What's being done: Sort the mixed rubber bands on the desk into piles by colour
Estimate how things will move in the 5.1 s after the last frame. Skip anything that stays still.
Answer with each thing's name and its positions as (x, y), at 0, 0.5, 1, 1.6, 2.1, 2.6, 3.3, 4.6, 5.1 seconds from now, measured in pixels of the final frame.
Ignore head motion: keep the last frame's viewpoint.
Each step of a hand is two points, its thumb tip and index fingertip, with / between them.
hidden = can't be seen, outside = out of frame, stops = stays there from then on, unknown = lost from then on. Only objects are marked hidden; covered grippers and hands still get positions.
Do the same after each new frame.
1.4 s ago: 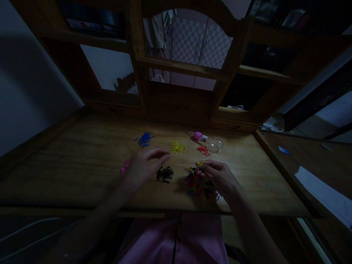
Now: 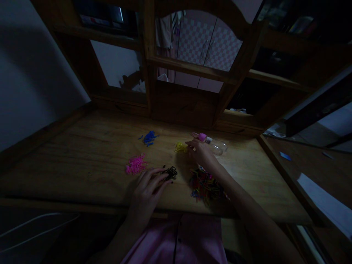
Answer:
right hand: (190, 147)/(186, 147) (219, 192)/(209, 190) (210, 202)/(210, 201) (223, 188)/(220, 186) (212, 181)/(208, 183) (216, 180)/(215, 181) (215, 175)/(214, 177) (221, 190)/(212, 188) (218, 188)/(218, 188)

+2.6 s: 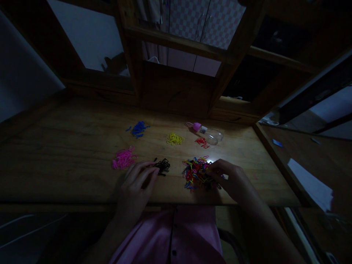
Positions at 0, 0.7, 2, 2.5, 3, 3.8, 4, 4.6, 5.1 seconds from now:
yellow rubber band: hidden hidden hidden hidden hidden hidden hidden (216, 161) (190, 142)
right hand: (210, 171)/(209, 172) (209, 167)/(208, 168) (215, 180)/(206, 179) (213, 179)/(212, 179) (213, 176)/(216, 172) (210, 172)/(205, 175) (213, 169)/(210, 171) (221, 161)/(218, 162) (190, 142)/(191, 143)

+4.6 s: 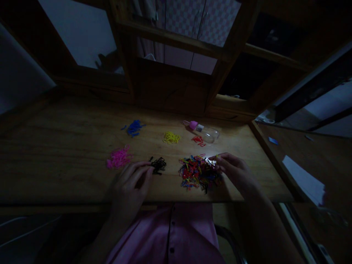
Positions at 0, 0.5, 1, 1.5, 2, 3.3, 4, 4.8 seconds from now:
yellow rubber band: (212, 158) (186, 140) hidden hidden hidden hidden hidden hidden
yellow rubber band: hidden hidden hidden hidden hidden (213, 160) (199, 168) (143, 162)
blue rubber band: hidden hidden hidden hidden hidden hidden (200, 163) (141, 127)
left hand: (151, 172)/(153, 170) (152, 172)/(153, 170) (152, 173)/(154, 170) (151, 172)/(154, 170) (160, 165)/(163, 162) (193, 167)/(201, 163) (198, 169)/(205, 164) (143, 163)/(146, 154)
right hand: (217, 159)/(214, 160) (186, 140)/(187, 141) (200, 156)/(199, 155) (206, 158)/(203, 159) (195, 157)/(193, 156) (217, 161)/(214, 158) (205, 167)/(204, 163) (147, 129)/(147, 128)

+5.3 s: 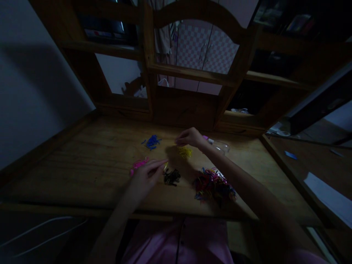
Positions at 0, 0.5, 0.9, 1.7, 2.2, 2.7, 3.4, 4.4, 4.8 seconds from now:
yellow rubber band: (166, 166) (186, 150) hidden hidden hidden hidden hidden hidden hidden
pink rubber band: hidden hidden hidden hidden (193, 170) (144, 162) hidden hidden hidden
left hand: (164, 166)/(169, 161) (186, 147)/(189, 147) (202, 162)/(205, 162) (199, 175)/(197, 174) (192, 171)/(195, 173) (147, 163)/(144, 161) (209, 180)/(209, 180) (211, 175)/(212, 179) (212, 174)/(214, 178)
right hand: (174, 142)/(175, 141) (199, 144)/(196, 145) (261, 167)/(252, 166) (253, 177)/(245, 177) (252, 177)/(244, 177) (250, 177)/(243, 176) (250, 177)/(243, 177) (225, 183)/(223, 172) (227, 180)/(224, 177)

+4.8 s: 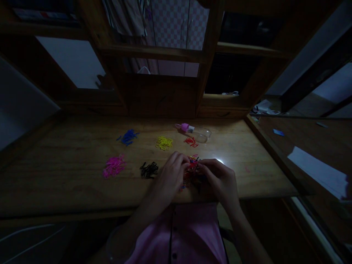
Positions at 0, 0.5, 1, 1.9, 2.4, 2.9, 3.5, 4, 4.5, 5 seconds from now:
bunch of red rubber bands: (190, 164) (182, 157) (193, 166) (191, 172) (190, 172) (192, 174) (196, 174) (202, 139) (192, 141) (192, 141)
left hand: (188, 162)/(190, 166) (183, 159)/(188, 157) (190, 166)/(194, 163) (185, 172)/(188, 171) (182, 169)/(187, 167) (186, 173)/(189, 172) (172, 154)/(173, 152) (162, 147)/(162, 143) (149, 174)/(153, 171) (182, 188)/(187, 175)
right hand: (202, 166)/(200, 164) (209, 160)/(203, 155) (195, 152)/(184, 153) (194, 154)/(182, 149) (194, 154)/(179, 151) (192, 155)/(179, 150) (199, 156)/(185, 152) (205, 124)/(195, 131) (209, 124)/(197, 129) (225, 156)/(221, 154)

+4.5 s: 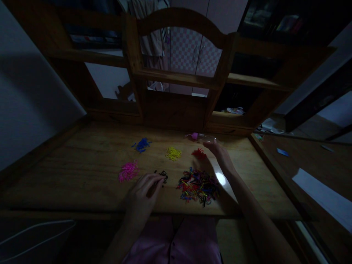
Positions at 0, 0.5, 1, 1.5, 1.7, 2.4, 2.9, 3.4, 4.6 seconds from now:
red rubber band: hidden hidden hidden (195, 186) (195, 184) (197, 180) (198, 177) (202, 178) (190, 164)
left hand: (162, 183)/(165, 180) (190, 199)/(195, 186) (178, 180)/(185, 175) (194, 188)/(197, 185) (193, 186)/(195, 185) (192, 181)/(195, 179) (193, 178)/(196, 175) (199, 179)/(201, 176) (190, 163)/(193, 163)
right hand: (217, 141)/(205, 144) (231, 173)/(227, 169) (223, 185)/(221, 182) (228, 191)/(224, 186) (230, 191)/(225, 187) (207, 189)/(209, 175) (209, 180)/(206, 177) (208, 180)/(206, 177) (212, 179)/(210, 177)

